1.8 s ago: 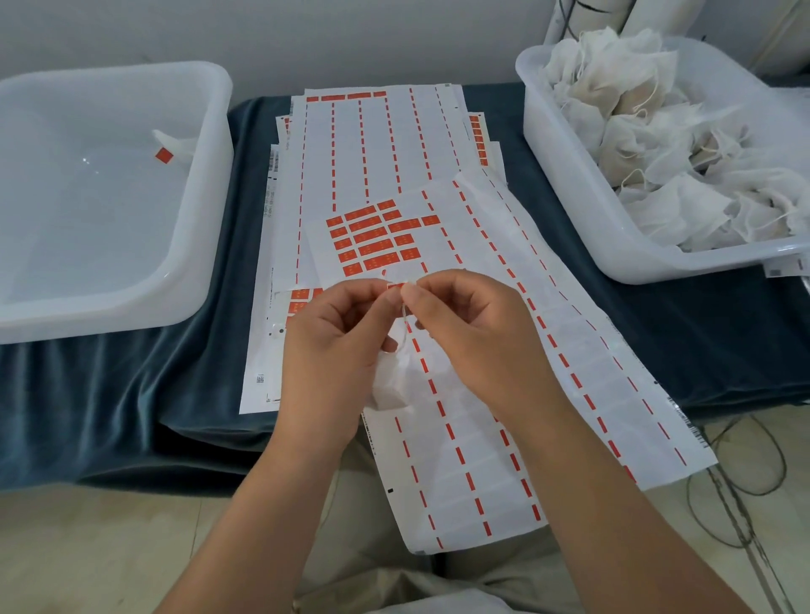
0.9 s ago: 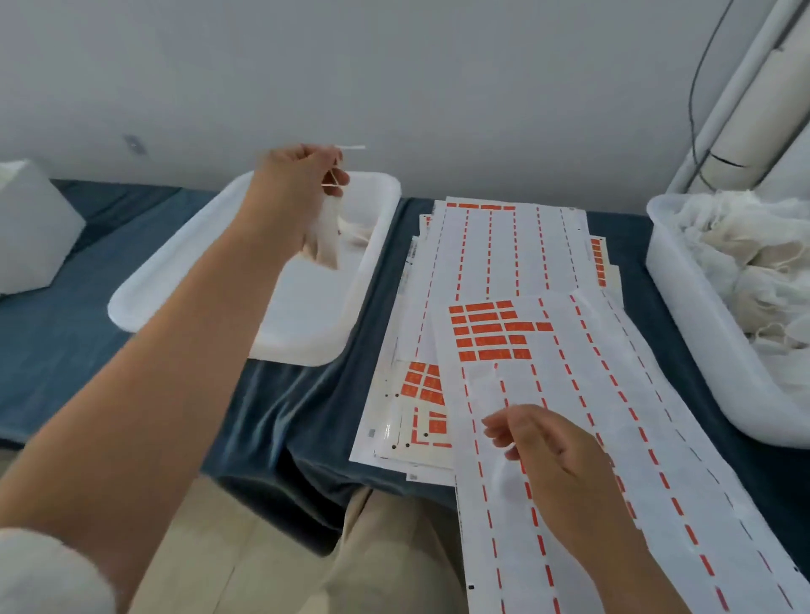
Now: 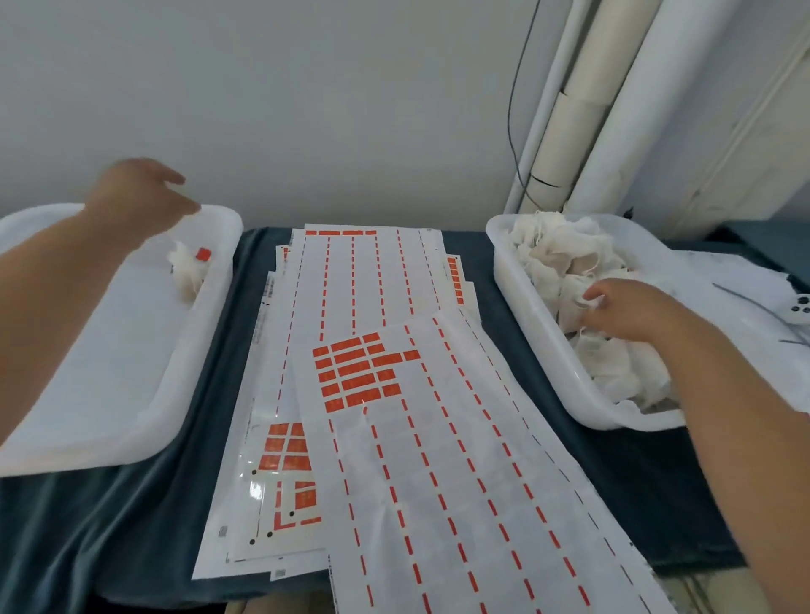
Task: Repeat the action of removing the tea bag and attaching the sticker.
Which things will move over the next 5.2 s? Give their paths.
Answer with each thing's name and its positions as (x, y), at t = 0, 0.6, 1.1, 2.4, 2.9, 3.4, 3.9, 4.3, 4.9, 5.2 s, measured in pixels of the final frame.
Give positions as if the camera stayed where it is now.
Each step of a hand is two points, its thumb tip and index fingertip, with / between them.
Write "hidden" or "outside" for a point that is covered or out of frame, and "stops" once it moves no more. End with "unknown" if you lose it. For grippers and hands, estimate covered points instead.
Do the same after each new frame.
white tea bag with string: (580, 301) (623, 289) (456, 456) (340, 551) (284, 477) (313, 501) (326, 531) (335, 541) (330, 549) (336, 544)
white backing sheet with red stickers: (449, 487) (449, 487) (449, 487) (449, 487) (477, 500) (491, 518) (502, 542) (503, 539) (505, 561) (503, 557)
small red sticker: (344, 403) (344, 403) (344, 403) (344, 403) (344, 403) (344, 403) (377, 434) (393, 431) (389, 437) (388, 440)
left hand: (196, 203)/(182, 180) (516, 320)/(518, 327) (496, 413)/(480, 416) (386, 480)/(379, 517) (303, 403)/(297, 418) (335, 418)/(318, 430) (379, 455)/(364, 449) (386, 457)/(331, 475) (379, 466)/(323, 483) (378, 457)/(363, 461)
right hand: (579, 323)/(586, 304) (670, 254)/(663, 251) (533, 385)/(502, 375) (427, 452)/(446, 488) (337, 500)/(364, 438) (382, 468)/(392, 423) (381, 455)/(379, 427) (398, 462)/(391, 437) (395, 446)/(391, 448) (387, 457)/(385, 444)

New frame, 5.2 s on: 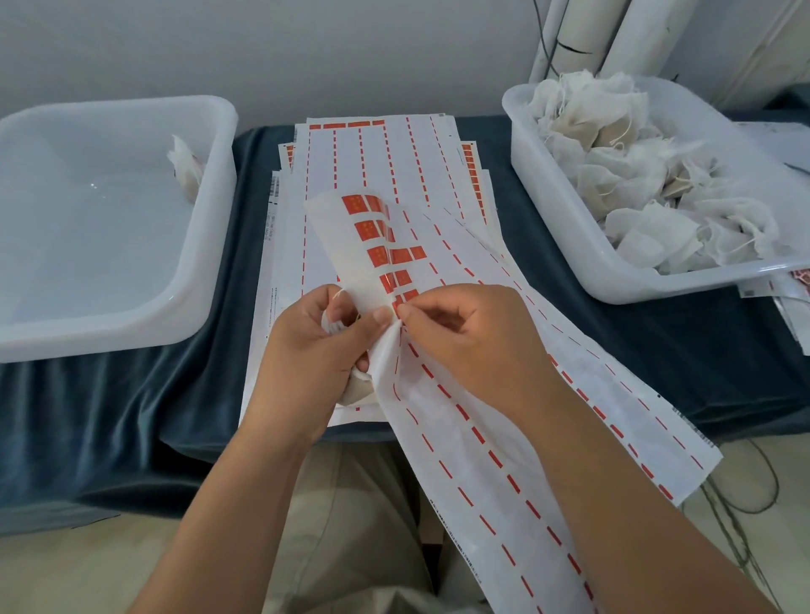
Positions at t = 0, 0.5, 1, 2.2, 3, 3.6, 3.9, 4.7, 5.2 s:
white tea bag with string: (356, 385) (349, 381) (317, 368) (384, 402) (377, 412) (377, 416) (351, 423) (349, 433) (363, 441)
white backing sheet with red stickers: (513, 399) (515, 401) (478, 389) (495, 386) stops
small red sticker: (401, 306) (406, 298) (494, 263) (398, 340) (394, 304) (400, 314) (405, 323) (396, 333) (407, 336)
left hand: (389, 310)/(377, 317) (384, 310)/(340, 332) (327, 288)/(302, 321) (394, 286)/(418, 282) (395, 299)/(380, 257) (411, 303)/(403, 318) (411, 318)/(408, 336) (394, 322)/(386, 341) (404, 321)/(411, 327)
right hand: (398, 309)/(397, 303) (415, 290)/(414, 296) (505, 265)/(491, 266) (402, 325)/(389, 329) (420, 308)/(395, 303) (415, 304)/(406, 308) (419, 306)/(413, 310) (409, 318)/(405, 321) (409, 322)/(411, 325)

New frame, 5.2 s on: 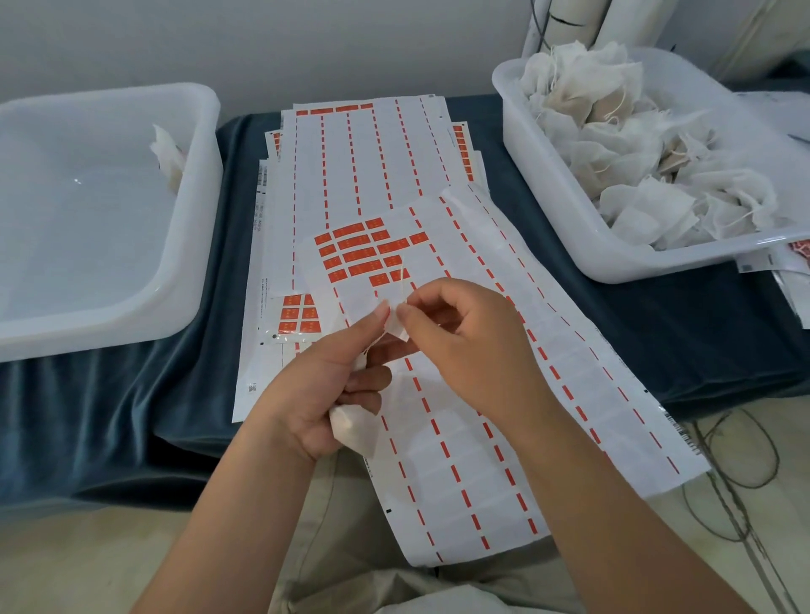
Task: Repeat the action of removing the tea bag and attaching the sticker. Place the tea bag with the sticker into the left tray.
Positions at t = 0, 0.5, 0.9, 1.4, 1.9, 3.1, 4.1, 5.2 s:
white tea bag with string: (354, 428) (355, 429) (350, 428) (361, 405) (370, 398) (148, 169) (153, 180) (153, 180)
white tea bag with string: hidden hidden hidden hidden hidden hidden (614, 159) (430, 326)
small red sticker: (396, 322) (406, 333) (407, 340) (396, 310) (408, 293) (166, 117) (170, 151) (170, 151)
left hand: (391, 306)/(401, 312) (404, 321)/(407, 341) (403, 328)/(408, 342) (376, 299)/(387, 294) (392, 279)/(402, 291) (164, 116)/(173, 133) (413, 136)/(406, 148) (424, 276)/(436, 285)
right hand: (398, 307)/(400, 310) (405, 311)/(394, 322) (406, 310)/(397, 326) (404, 297)/(398, 309) (411, 290)/(409, 290) (414, 291)/(411, 314) (643, 111)/(645, 128) (472, 291)/(486, 325)

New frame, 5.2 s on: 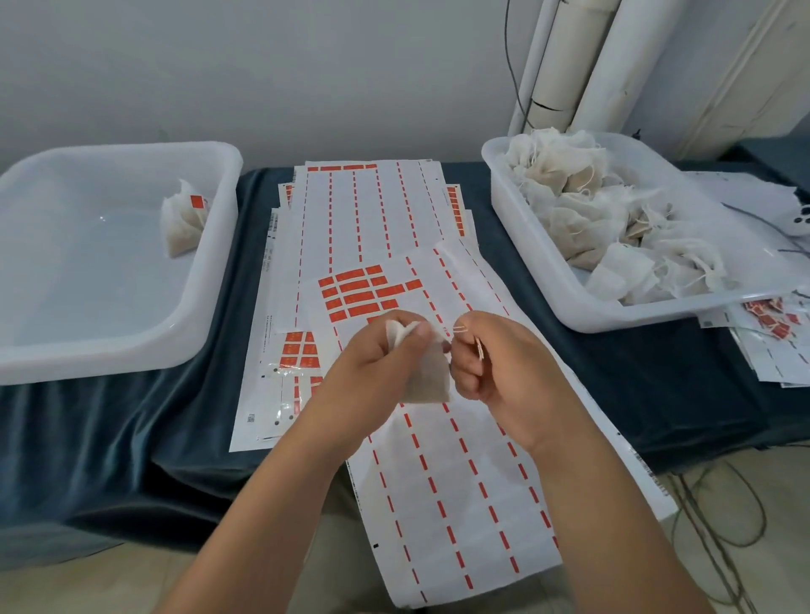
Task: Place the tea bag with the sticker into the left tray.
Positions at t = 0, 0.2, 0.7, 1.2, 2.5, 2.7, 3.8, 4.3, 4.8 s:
white tea bag with string: (421, 365) (419, 373) (410, 384) (368, 407) (415, 384) (439, 402) hidden hidden hidden
white backing sheet with red stickers: (471, 418) (471, 418) (471, 418) (471, 418) (482, 408) (497, 412) (465, 383) stops
small red sticker: (390, 313) (390, 313) (390, 313) (390, 313) (390, 313) (390, 313) (406, 305) stops
left hand: (418, 320)/(428, 328) (441, 327)/(450, 336) (415, 317)/(423, 360) (368, 324)/(385, 342) (319, 295)/(337, 308) (333, 279)/(328, 297) (375, 306)/(372, 294) (387, 309)/(372, 291) (384, 308)/(367, 292)
right hand: (460, 334)/(471, 365) (457, 324)/(479, 360) (471, 314)/(506, 338) (460, 301)/(397, 347) (454, 299)/(422, 302) (455, 299)/(428, 305) (401, 317)/(403, 299) (395, 323)/(402, 328) (399, 318)/(402, 327)

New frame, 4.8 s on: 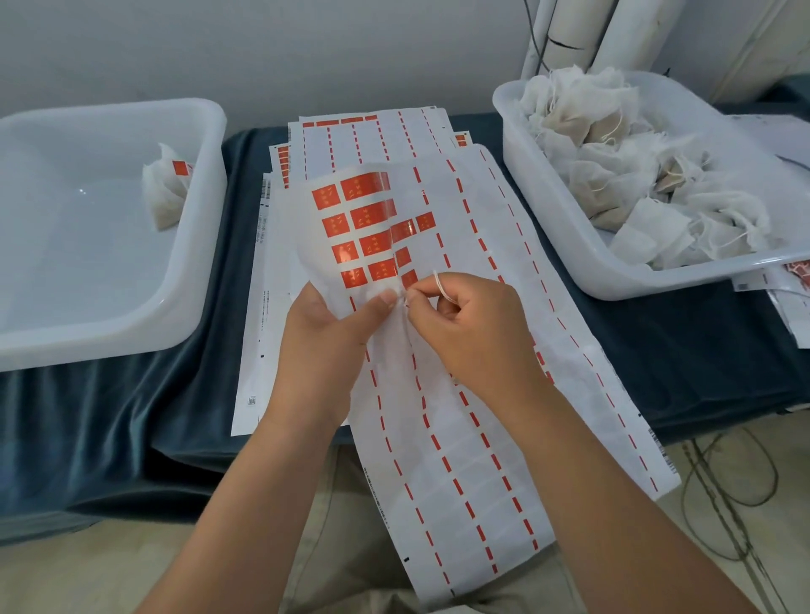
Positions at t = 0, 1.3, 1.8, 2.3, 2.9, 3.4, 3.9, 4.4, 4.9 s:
white tea bag with string: hidden (478, 378) (478, 374) (477, 369) (467, 386) (484, 411) (455, 405) (426, 407) (395, 405)
white backing sheet with red stickers: (475, 357) (473, 359) (471, 358) (462, 356) (469, 393) stops
small red sticker: (409, 282) (410, 287) (405, 287) (421, 277) (439, 269) (382, 281) (398, 311) (440, 322) (438, 325)
left hand: (388, 280)/(369, 264) (390, 281)/(369, 268) (388, 287)/(365, 266) (377, 285)/(354, 263) (399, 247)/(413, 275) (375, 281)/(382, 285) (397, 308)/(417, 304) (446, 309)/(455, 317) (447, 314)/(455, 330)
right hand: (405, 292)/(408, 301) (452, 271)/(470, 251) (389, 307)/(398, 294) (431, 277)/(431, 295) (462, 274)/(453, 291) (467, 298)/(457, 337) (427, 323)/(414, 341) (450, 304)/(464, 322) (448, 307)/(467, 324)

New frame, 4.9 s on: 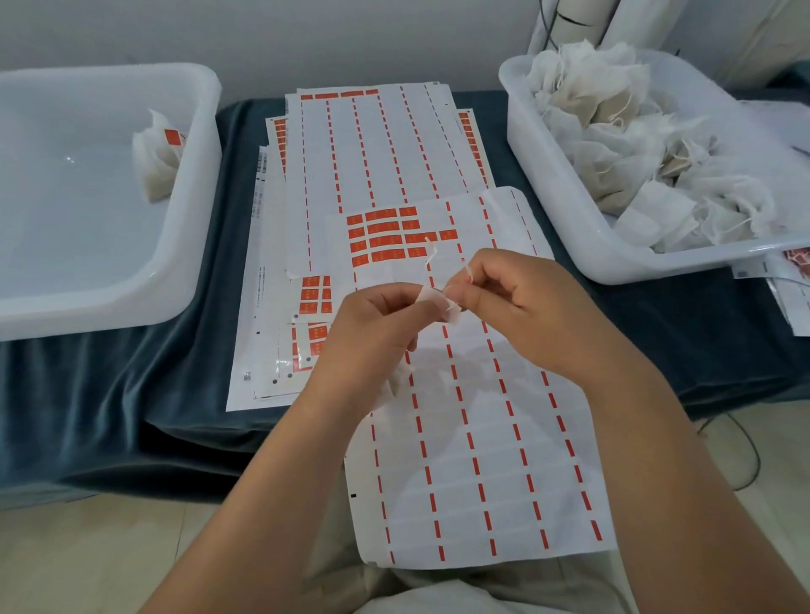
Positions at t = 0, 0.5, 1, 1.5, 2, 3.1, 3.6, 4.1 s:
white tea bag with string: (394, 382) (394, 384) (383, 380) (376, 383) (381, 390) stops
small red sticker: (438, 303) (434, 302) (428, 313) (429, 317) (423, 316) (409, 298) (402, 303) (412, 296)
left hand: (448, 291)/(456, 307) (430, 301)/(441, 300) (419, 296)/(427, 307) (422, 302)/(430, 314) (407, 282)/(418, 313) (411, 301)/(415, 302) (417, 301)/(396, 274) (400, 286)/(412, 288)
right hand: (449, 284)/(468, 302) (450, 288)/(459, 303) (443, 298)/(449, 310) (437, 294)/(447, 309) (442, 287)/(444, 302) (413, 296)/(409, 301) (410, 296)/(404, 309) (418, 289)/(411, 293)

